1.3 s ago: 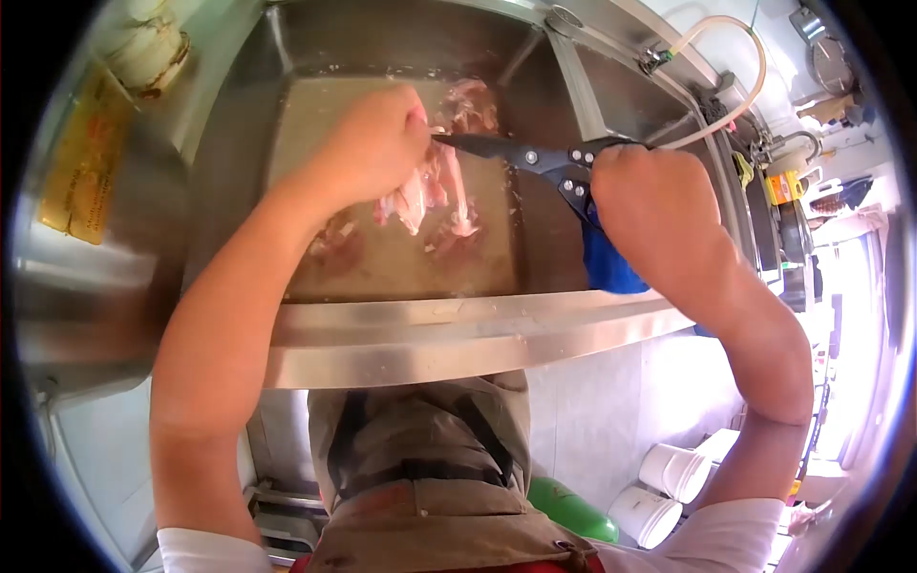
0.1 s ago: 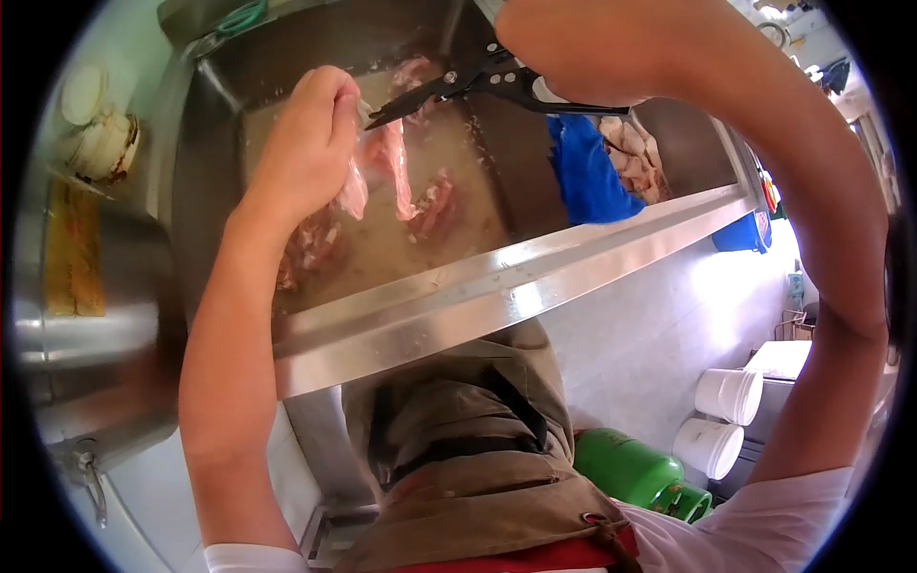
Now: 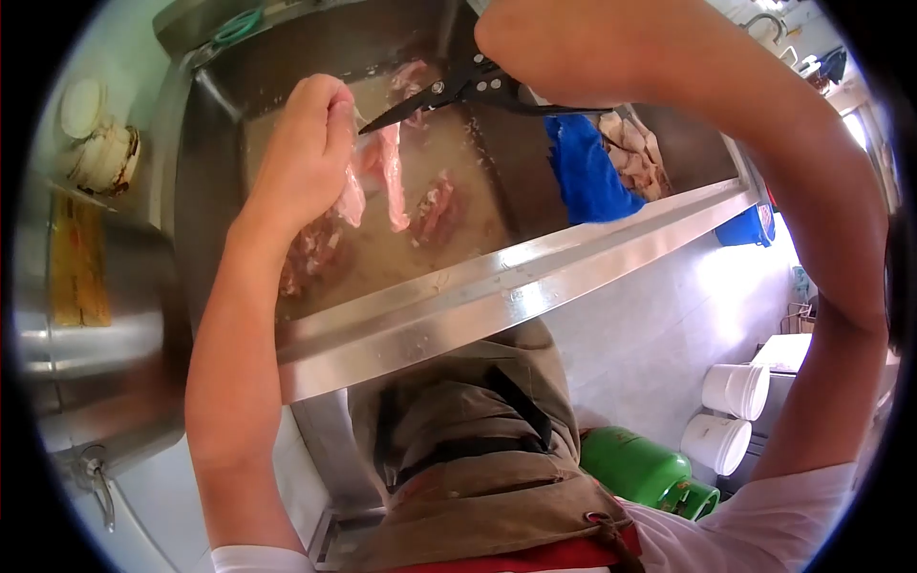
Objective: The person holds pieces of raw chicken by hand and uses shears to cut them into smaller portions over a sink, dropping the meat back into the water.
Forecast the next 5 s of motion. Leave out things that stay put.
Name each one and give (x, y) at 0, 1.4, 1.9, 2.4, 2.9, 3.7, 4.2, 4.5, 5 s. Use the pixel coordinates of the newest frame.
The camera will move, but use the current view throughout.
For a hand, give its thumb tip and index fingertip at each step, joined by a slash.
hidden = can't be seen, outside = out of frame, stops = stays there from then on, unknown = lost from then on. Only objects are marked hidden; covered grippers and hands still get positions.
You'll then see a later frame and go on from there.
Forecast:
black kitchen shears: (447, 90) (417, 97) (431, 87) (417, 73) (419, 56) (426, 57) (423, 51) (409, 68) (444, 39)
raw chicken piece: (370, 162) (380, 143) (420, 124) (396, 138) (387, 130) (385, 146) (345, 121) (360, 106) (398, 123)
left hand: (341, 102)/(341, 103) (328, 96)/(330, 103) (356, 230)/(358, 228) (371, 118)/(375, 121) (346, 115)/(358, 126) (357, 120)/(385, 130) (342, 104)/(341, 104) (361, 94)/(356, 91) (416, 121)/(380, 93)
right hand: (549, 64)/(561, 64) (379, 119)/(406, 143) (425, 122)/(443, 128) (424, 127)/(428, 135) (421, 112)/(427, 122) (410, 86)/(398, 106) (406, 105)/(420, 115) (379, 127)/(380, 141) (394, 84)/(395, 100)

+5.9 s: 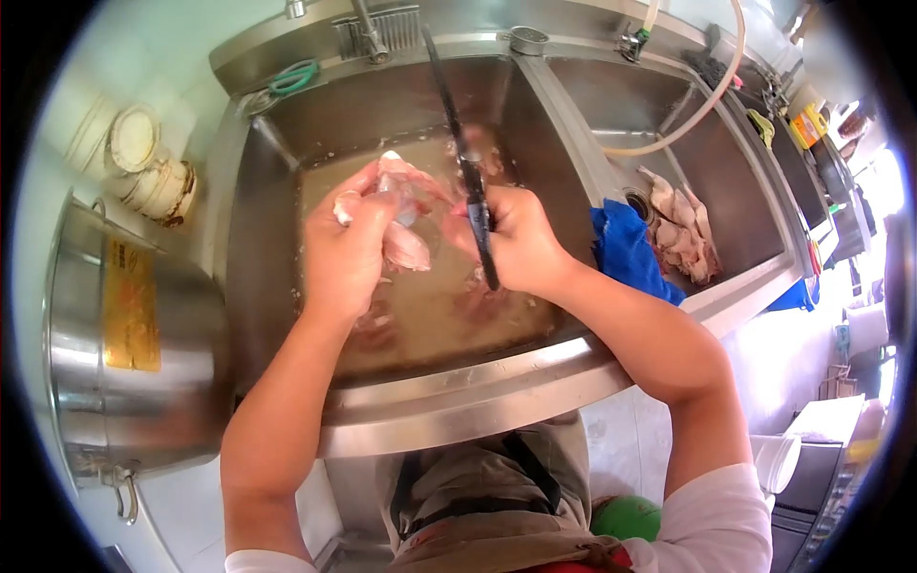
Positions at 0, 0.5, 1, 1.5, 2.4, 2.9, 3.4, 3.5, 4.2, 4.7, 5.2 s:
black kitchen shears: (467, 166) (479, 162) (443, 153) (457, 157) (450, 184) (491, 148) (453, 189) (457, 191) (464, 231) (449, 245) (449, 231)
raw chicken piece: (401, 212) (376, 205) (405, 218) (421, 208) (388, 212) (343, 191) (329, 182) (333, 182) (305, 188) (325, 197) (328, 200)
left hand: (391, 193)/(398, 165) (343, 181)/(362, 187) (385, 186)/(410, 198) (430, 220)/(432, 207) (350, 189)/(377, 176) (303, 164)/(333, 173) (283, 170)/(318, 173) (289, 170)/(324, 169) (269, 176)/(297, 148) (302, 175)/(320, 162) (302, 184)/(316, 170)
right hand: (448, 229)/(457, 230) (455, 241)/(466, 250) (419, 213)/(434, 219) (426, 204)/(427, 201) (443, 232)/(466, 248) (469, 196)/(486, 192) (490, 218)/(508, 205) (495, 218)/(512, 208) (510, 260)/(529, 249) (489, 271)/(497, 269) (475, 265)/(486, 258)

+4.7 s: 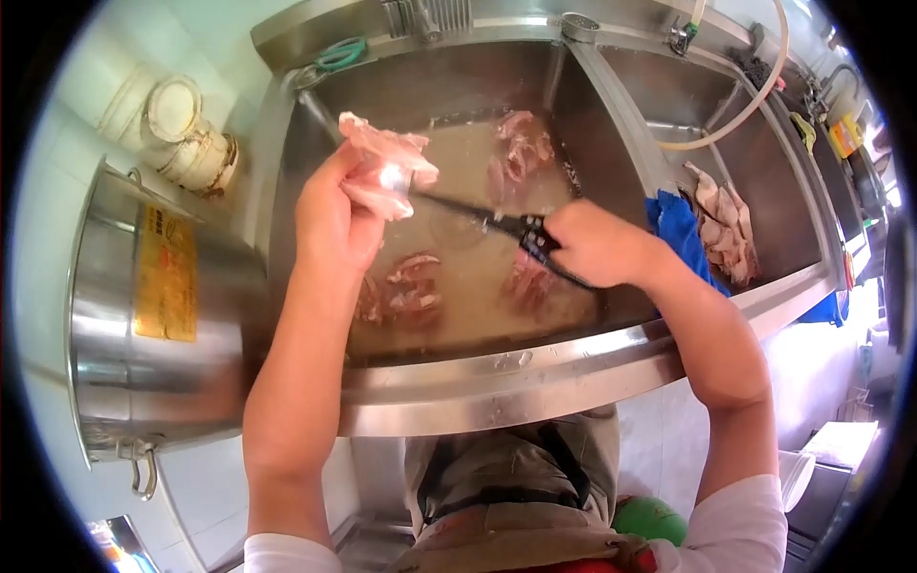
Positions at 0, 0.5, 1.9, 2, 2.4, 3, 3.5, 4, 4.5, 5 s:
black kitchen shears: (507, 225) (506, 211) (507, 228) (504, 228) (502, 235) (493, 270) (514, 158) (522, 146) (529, 128) (560, 121)
raw chicken piece: (384, 168) (384, 173) (366, 167) (375, 170) (373, 173) (386, 175) (414, 187) (462, 201) (455, 243) (488, 193)
left hand: (360, 144)/(380, 131) (358, 154)/(373, 141) (350, 149)/(361, 127) (353, 149)/(371, 131) (351, 151)/(365, 134) (355, 150)/(378, 130) (377, 161)/(405, 136) (445, 186)/(461, 183) (452, 245)/(448, 247) (452, 197)/(450, 161)
right hand: (547, 254)/(554, 252) (532, 247)/(541, 241) (523, 271)/(559, 284) (520, 272)/(558, 284) (512, 276)/(553, 295) (548, 287)/(556, 282) (486, 209)/(492, 231) (522, 203)/(525, 212) (534, 171)/(546, 183) (537, 165)/(536, 174)

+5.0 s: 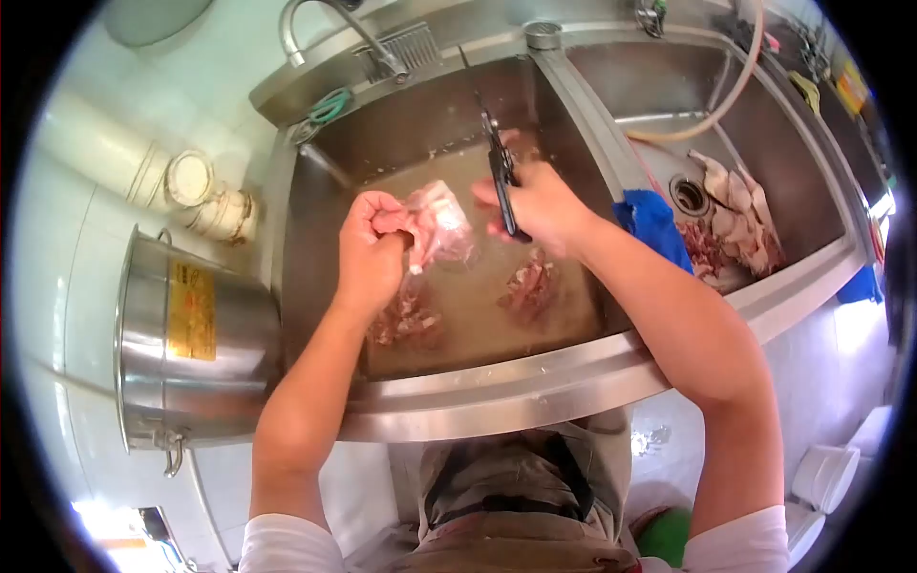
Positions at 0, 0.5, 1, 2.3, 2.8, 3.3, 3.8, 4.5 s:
black kitchen shears: (494, 143) (509, 131) (501, 110) (535, 200) (534, 219) (511, 302) (530, 288) (527, 196)
raw chicken piece: (436, 225) (455, 243) (428, 250) (384, 121) (431, 127) (699, 158) hidden hidden
left hand: (404, 233)/(395, 203) (420, 240)/(425, 213) (402, 223)/(432, 219) (366, 81)/(368, 97) (407, 91)/(407, 102) (688, 122)/(683, 129) (720, 123)/(703, 132) (443, 305)/(445, 297)
right hand: (476, 191)/(482, 199) (475, 189)/(479, 195) (484, 170)/(500, 181) (572, 249)/(611, 236) (584, 248)/(599, 231) (561, 306)/(556, 305) (575, 304)/(568, 302) (563, 232)/(580, 228)

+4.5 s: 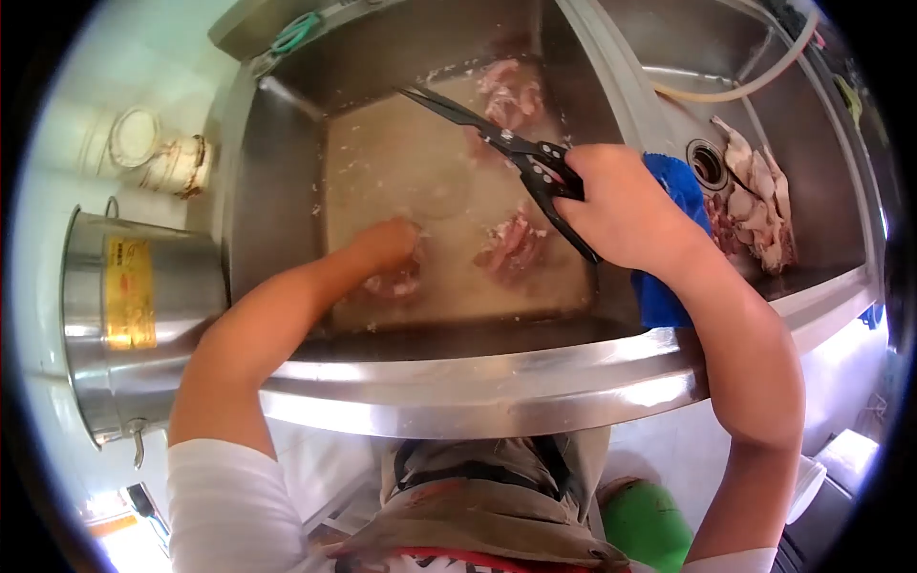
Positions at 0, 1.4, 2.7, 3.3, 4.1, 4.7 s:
black kitchen shears: (513, 145) (370, 159) (416, 123) (426, 152) (346, 194) (425, 132)
raw chicken piece: (403, 258) (326, 187) (329, 187) (282, 185) (283, 178) (359, 212)
left hand: (413, 257)/(417, 247) (297, 166)/(321, 160) (331, 213)/(334, 176) (290, 195)/(277, 174) (246, 182)/(281, 132) (344, 190)/(347, 181)
right hand: (557, 199)/(580, 194) (376, 215)/(393, 222) (393, 197)/(445, 187) (484, 190)/(497, 170) (336, 271)/(387, 295) (385, 187)/(402, 207)

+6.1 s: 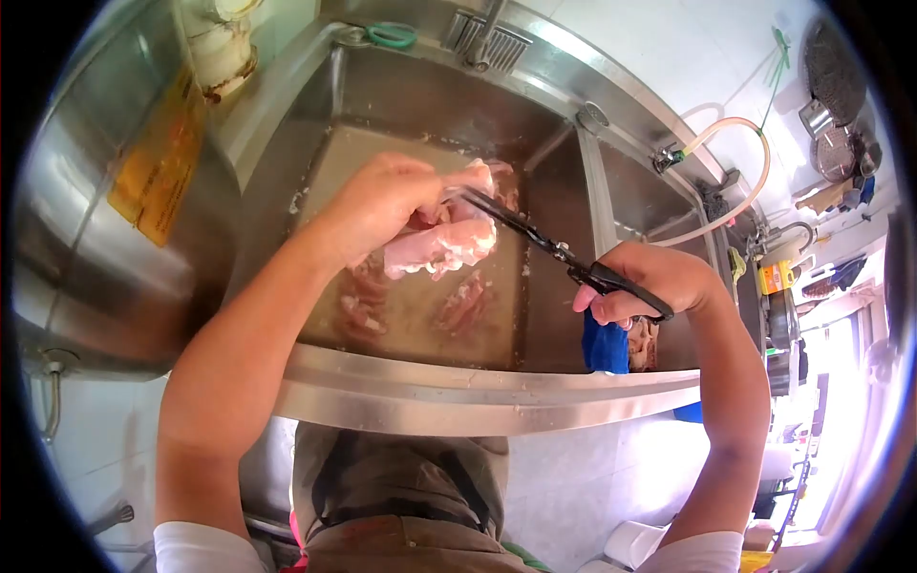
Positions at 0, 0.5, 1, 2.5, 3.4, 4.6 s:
raw chicken piece: (444, 226) (448, 235) (448, 236) (465, 229) (449, 228) (450, 217)
left hand: (434, 192)/(449, 205) (433, 210)/(444, 220) (440, 200)/(429, 221) (441, 206)/(418, 210) (429, 206)/(418, 207) (431, 201)/(434, 202)
right hand: (600, 314)/(590, 313) (593, 320)/(608, 327) (607, 323)/(617, 332) (620, 306)/(649, 319) (588, 324)/(605, 337) (602, 309)/(599, 295)

